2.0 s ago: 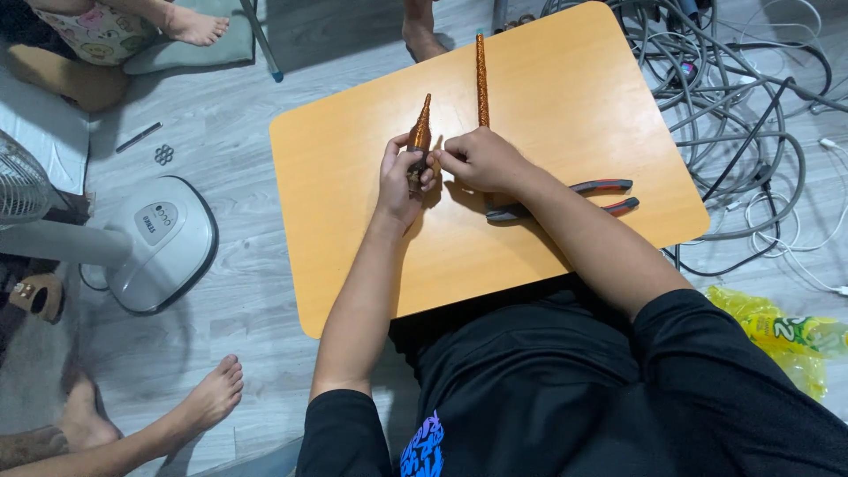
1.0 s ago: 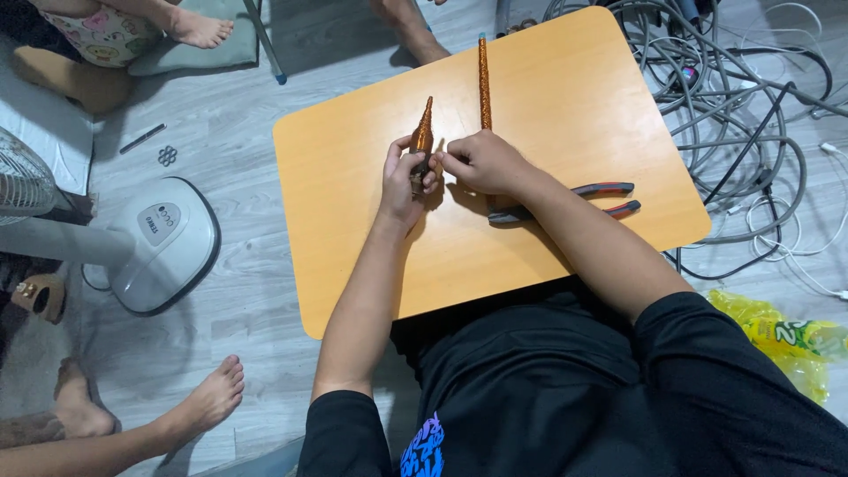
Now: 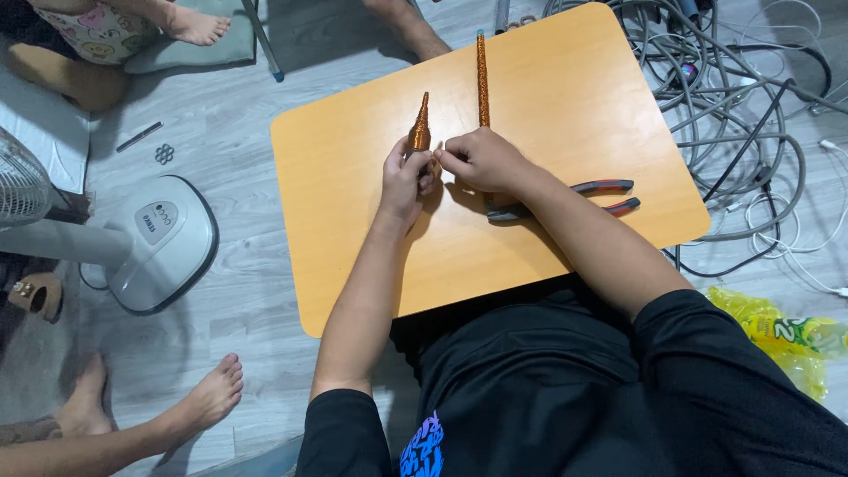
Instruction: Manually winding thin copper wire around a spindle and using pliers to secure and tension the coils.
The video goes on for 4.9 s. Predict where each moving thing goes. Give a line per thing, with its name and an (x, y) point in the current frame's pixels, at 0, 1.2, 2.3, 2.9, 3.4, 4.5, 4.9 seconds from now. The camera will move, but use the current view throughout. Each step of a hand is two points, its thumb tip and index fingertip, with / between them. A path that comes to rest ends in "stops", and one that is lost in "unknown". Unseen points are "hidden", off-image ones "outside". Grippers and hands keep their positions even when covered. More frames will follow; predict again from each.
tapered copper-wound spindle: (419, 142) (413, 141) (411, 139) (407, 137) (403, 134) (410, 134) (415, 136)
left hand: (428, 153)/(423, 136) (413, 148)/(413, 138) (399, 146)/(404, 134) (397, 141)/(401, 133) (420, 144)/(403, 136) (392, 129)/(406, 142) (418, 138)/(417, 143)

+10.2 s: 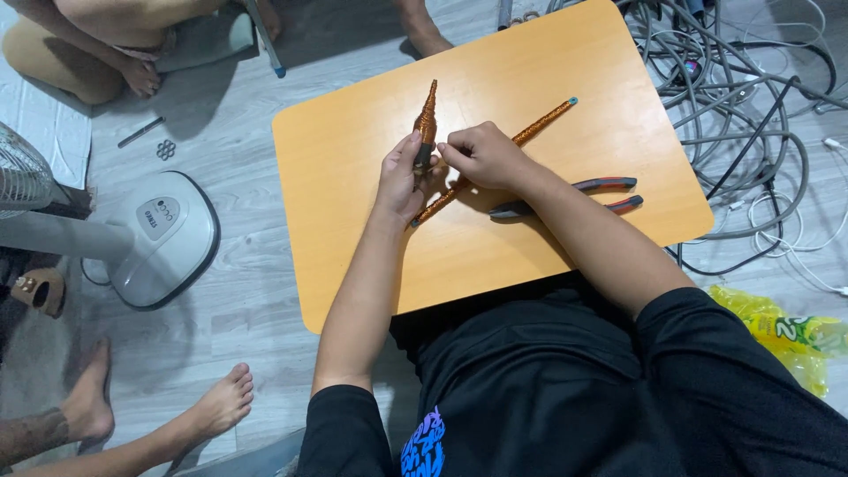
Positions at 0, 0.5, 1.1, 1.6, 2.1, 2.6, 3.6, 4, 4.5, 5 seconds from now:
left hand: (422, 134)/(429, 137) (411, 131)/(426, 137) (430, 147)/(432, 141) (428, 144)/(429, 144) (416, 134)/(422, 138) (411, 134)/(418, 134) (413, 129)/(413, 131) (404, 125)/(421, 140) (402, 139)/(412, 126) (403, 135)/(415, 120)
right hand: (441, 148)/(461, 170) (438, 149)/(456, 170) (440, 150)/(452, 168) (440, 153)/(442, 165) (442, 154)/(454, 167) (442, 151)/(462, 167) (442, 149)/(467, 166) (444, 140)/(471, 158) stops

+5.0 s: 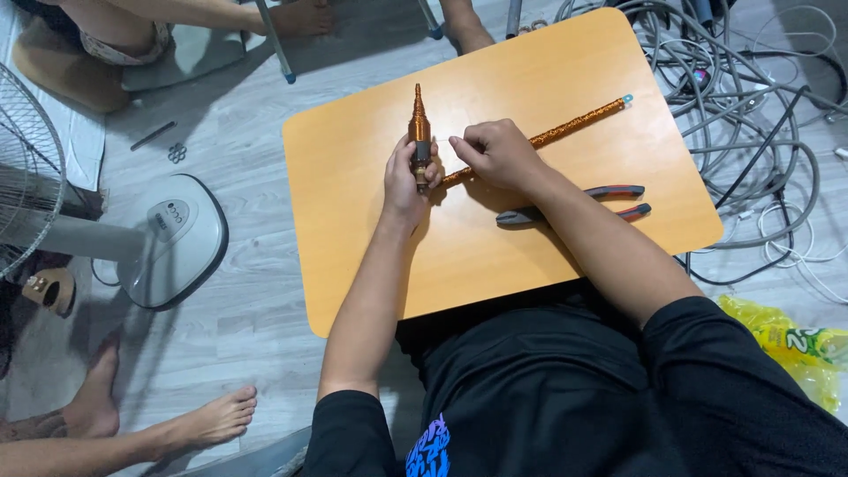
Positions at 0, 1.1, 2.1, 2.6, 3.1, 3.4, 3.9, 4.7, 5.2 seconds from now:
tapered copper-wound spindle: (420, 135) (420, 135) (338, 139) (408, 138) (404, 139) (393, 135) stops
long copper wire stick: (537, 142) (537, 142) (537, 142) (497, 131) stops
left hand: (411, 141)/(423, 127) (423, 136)/(428, 138) (334, 137)/(341, 128) (394, 143)/(413, 117) (398, 145)/(406, 126) (385, 144)/(394, 118) (386, 144)/(396, 118) (385, 144)/(393, 118) (373, 131)/(395, 125)
right hand: (454, 141)/(477, 162) (453, 150)/(470, 168) (406, 120)/(385, 83) (478, 121)/(476, 116) (478, 130)/(473, 126) (471, 131)/(454, 93) (476, 117)/(472, 114) (475, 122)/(469, 120) (475, 134)/(457, 127)

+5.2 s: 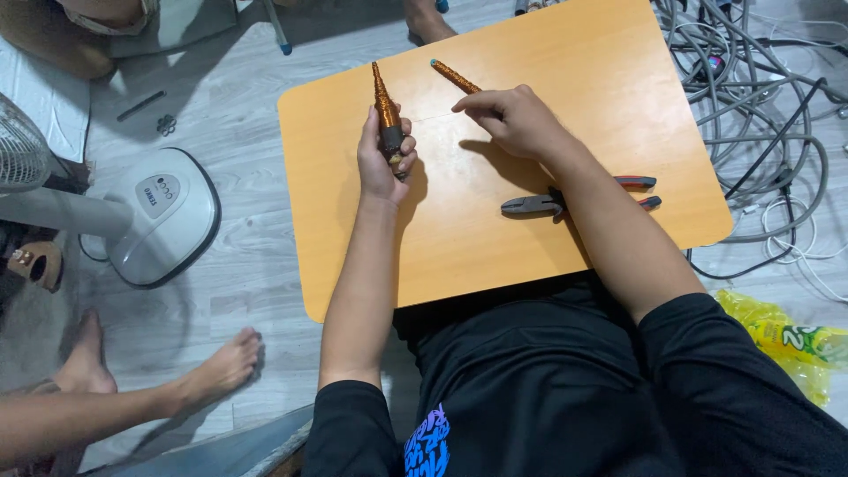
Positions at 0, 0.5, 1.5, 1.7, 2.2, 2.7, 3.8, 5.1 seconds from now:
tapered copper-wound spindle: (388, 119) (390, 120) (402, 119) (401, 118) (399, 118) (401, 119) stops
long copper wire stick: (509, 115) (510, 116) (510, 119) (513, 120) (510, 123) (511, 124) (510, 126) (503, 134)
left hand: (370, 110)/(393, 105) (379, 109)/(398, 115) (392, 120)/(400, 117) (394, 121)/(402, 116) (388, 116)/(407, 110) (398, 119)/(403, 119) (387, 107)/(396, 115) (421, 130)/(414, 120)
right hand: (477, 116)/(459, 108) (476, 121)/(456, 116) (467, 121)/(445, 118) stops

